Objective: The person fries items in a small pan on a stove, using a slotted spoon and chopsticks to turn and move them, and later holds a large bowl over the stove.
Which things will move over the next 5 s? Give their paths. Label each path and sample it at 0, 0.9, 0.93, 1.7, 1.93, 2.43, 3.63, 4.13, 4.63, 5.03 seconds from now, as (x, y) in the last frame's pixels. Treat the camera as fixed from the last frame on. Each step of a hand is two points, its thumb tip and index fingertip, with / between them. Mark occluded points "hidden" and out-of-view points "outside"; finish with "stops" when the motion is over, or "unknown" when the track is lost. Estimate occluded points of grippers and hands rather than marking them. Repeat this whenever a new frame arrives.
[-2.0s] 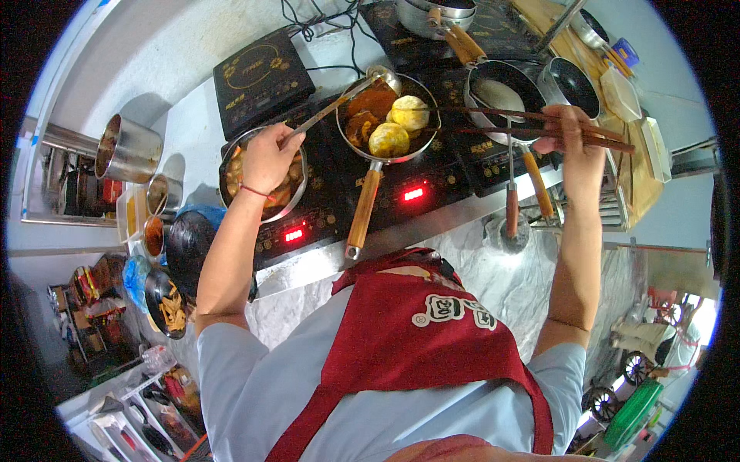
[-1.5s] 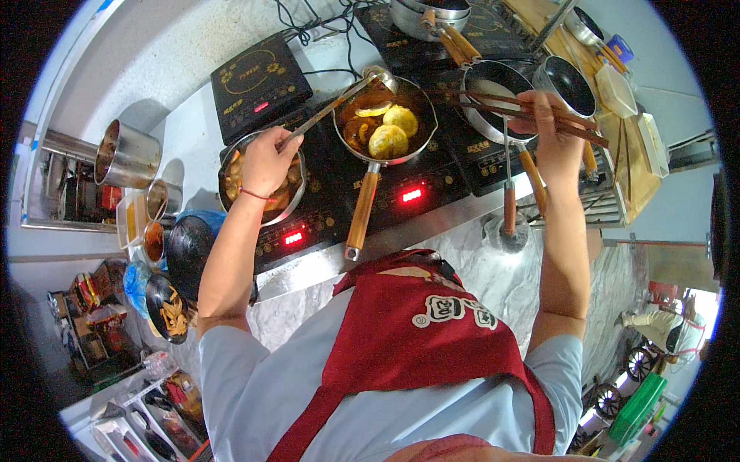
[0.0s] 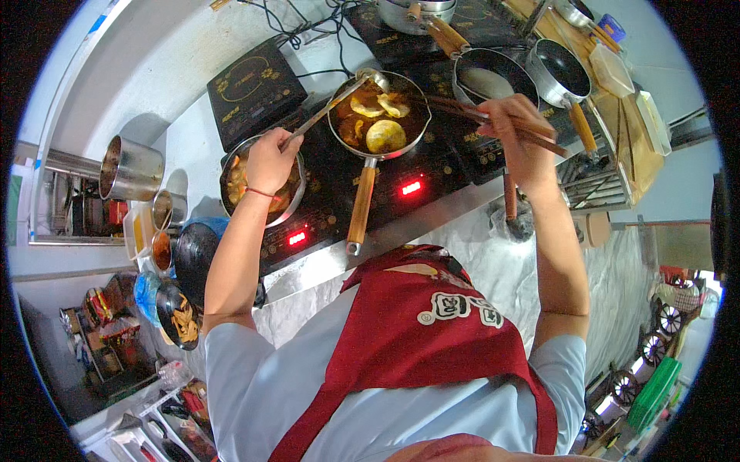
pair of long wooden chopsticks: (491, 120) hidden hidden hidden hidden hidden (497, 129) (489, 122) (495, 127) (510, 115)
left hand: (299, 138)/(288, 141) (294, 130)/(283, 138) (294, 129)/(283, 137) (309, 140)/(294, 137) (311, 140)/(296, 137) (307, 136)/(294, 133) (308, 142)/(302, 140) (308, 143)/(303, 141) (308, 142)/(302, 140) (309, 135)/(304, 132)
right hand: (493, 110)/(485, 109) (467, 157)/(479, 154) (469, 159)/(480, 156) (475, 171)/(486, 169) (477, 174)/(487, 169) (479, 175)/(489, 169) (552, 114)/(533, 120) (549, 103)/(529, 109) (555, 107)/(533, 114) (558, 110)/(533, 113)

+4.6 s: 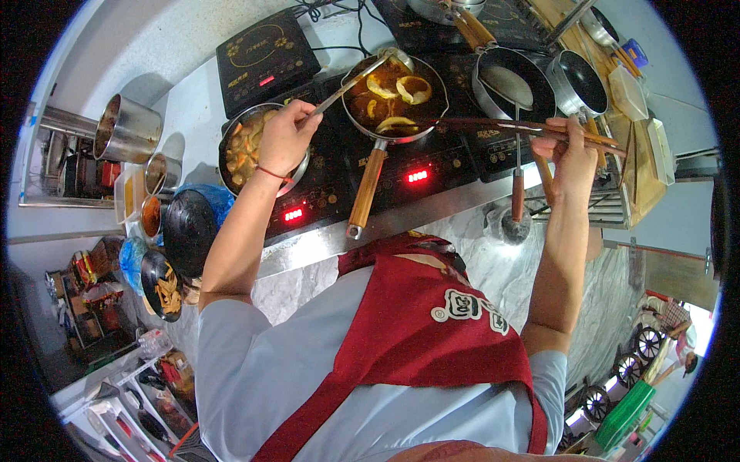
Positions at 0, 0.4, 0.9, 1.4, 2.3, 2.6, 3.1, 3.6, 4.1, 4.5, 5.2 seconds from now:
long metal ladle: (353, 81) (357, 69) (361, 83) (367, 86) (367, 93) (362, 94) (377, 102) (377, 102) hidden hidden hidden
pair of long wooden chopsticks: (515, 127) (535, 117) (517, 148) (548, 189) (473, 190) (443, 126) (426, 90) (449, 108) (510, 230) (510, 230) hidden
left hand: (318, 116)/(312, 114) (319, 109)/(315, 106) (327, 115)/(322, 111) (321, 115)/(319, 110) (326, 120)/(317, 108) (318, 124)/(310, 111) (322, 108)/(317, 98) (360, 105)/(356, 86) (555, 212)/(562, 189) (623, 297)/(628, 289) (655, 306)/(657, 302)
right hand: (575, 117)/(552, 120) (580, 121)/(555, 119) (537, 142)/(522, 140) (502, 156)/(505, 158) (444, 200)/(450, 179) (427, 175)/(425, 157) (407, 147)/(404, 132) (433, 170)/(434, 146) (540, 306)/(554, 297) (540, 359)/(544, 358) (499, 401)/(494, 400)

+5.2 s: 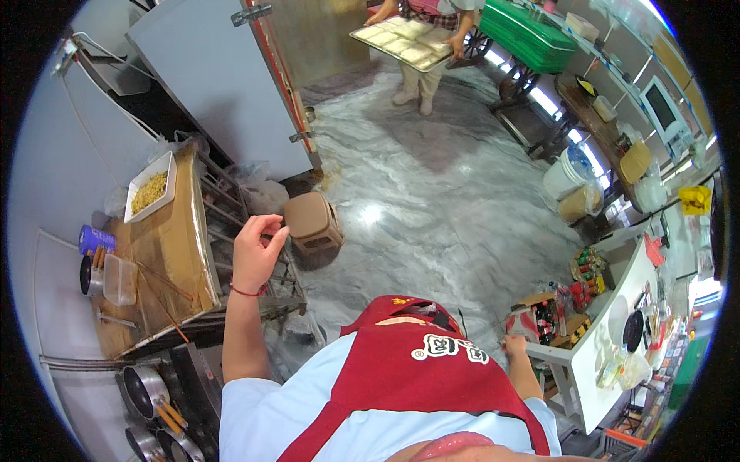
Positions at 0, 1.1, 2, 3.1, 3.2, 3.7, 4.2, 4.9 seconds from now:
left hand: (284, 233)/(278, 224) (279, 163)/(273, 161) (290, 145)/(283, 142) (304, 126)/(297, 125) (305, 126)/(298, 124) (299, 135)/(292, 134) (296, 140)/(288, 139) (291, 144)/(283, 143)
right hand: (503, 336)/(502, 340) (446, 194)/(448, 199) (442, 195)/(444, 200) (447, 195)/(447, 198) (448, 197)/(449, 200) (442, 193)/(443, 198) stops

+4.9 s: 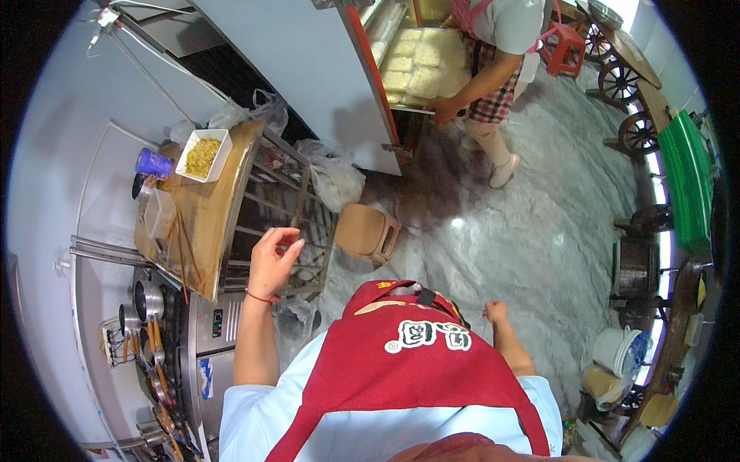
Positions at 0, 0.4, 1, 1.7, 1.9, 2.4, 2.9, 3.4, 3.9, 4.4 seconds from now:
left hand: (301, 243)/(297, 234) (297, 245)/(295, 235) (299, 246)/(295, 237) (301, 247)/(297, 239) (319, 247)/(315, 238) (419, 269)/(408, 219) (374, 243)/(356, 204) (365, 238)/(351, 208) (399, 271)/(392, 218) (263, 142)/(247, 123)
right hand: (486, 305)/(485, 308) (484, 303)/(483, 306) (484, 304)/(483, 306) (482, 295)/(481, 299) (468, 273)/(466, 278) (391, 236)/(362, 228) (387, 232)/(349, 245) (380, 234)/(347, 244) (404, 232)/(364, 198) (378, 175)/(353, 189)

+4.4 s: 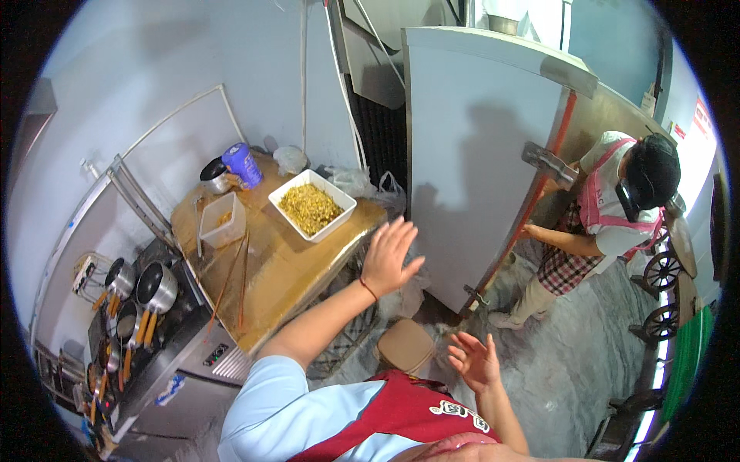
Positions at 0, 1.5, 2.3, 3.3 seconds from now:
left hand: (422, 260)/(414, 229) (341, 30)/(323, 11) outside outside
right hand: (492, 335)/(462, 336) (485, 400)/(484, 404) (472, 423)/(465, 426) (486, 420)/(490, 422)

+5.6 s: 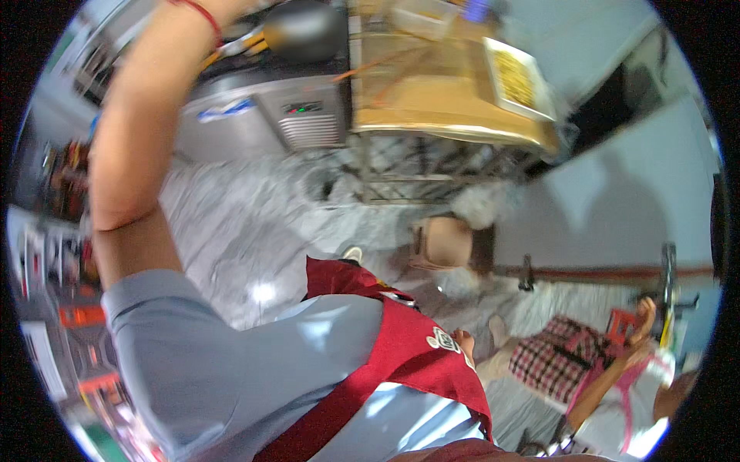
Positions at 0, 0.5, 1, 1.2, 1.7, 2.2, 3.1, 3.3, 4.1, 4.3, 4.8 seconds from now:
pair of long wooden chopsticks: hidden hidden (189, 55) (189, 55) (189, 55) (176, 47) (177, 47) (172, 47) (168, 45) (170, 45) (173, 40)
left hand: outside (139, 217)/(132, 220) (129, 209)/(127, 212) (119, 179)/(118, 181) (129, 103)/(127, 103) (170, 68)/(169, 65) (160, 63)/(163, 59) (157, 65)/(160, 60) stops
right hand: (450, 331)/(449, 334) (342, 278)/(351, 283) (202, 163)/(205, 159) (182, 123)/(184, 116) (191, 78)/(185, 65) (174, 61)/(174, 57) (175, 41)/(181, 44) (171, 42)/(177, 45) (164, 39)/(173, 42) (166, 37)/(174, 41) (170, 34)/(177, 36)

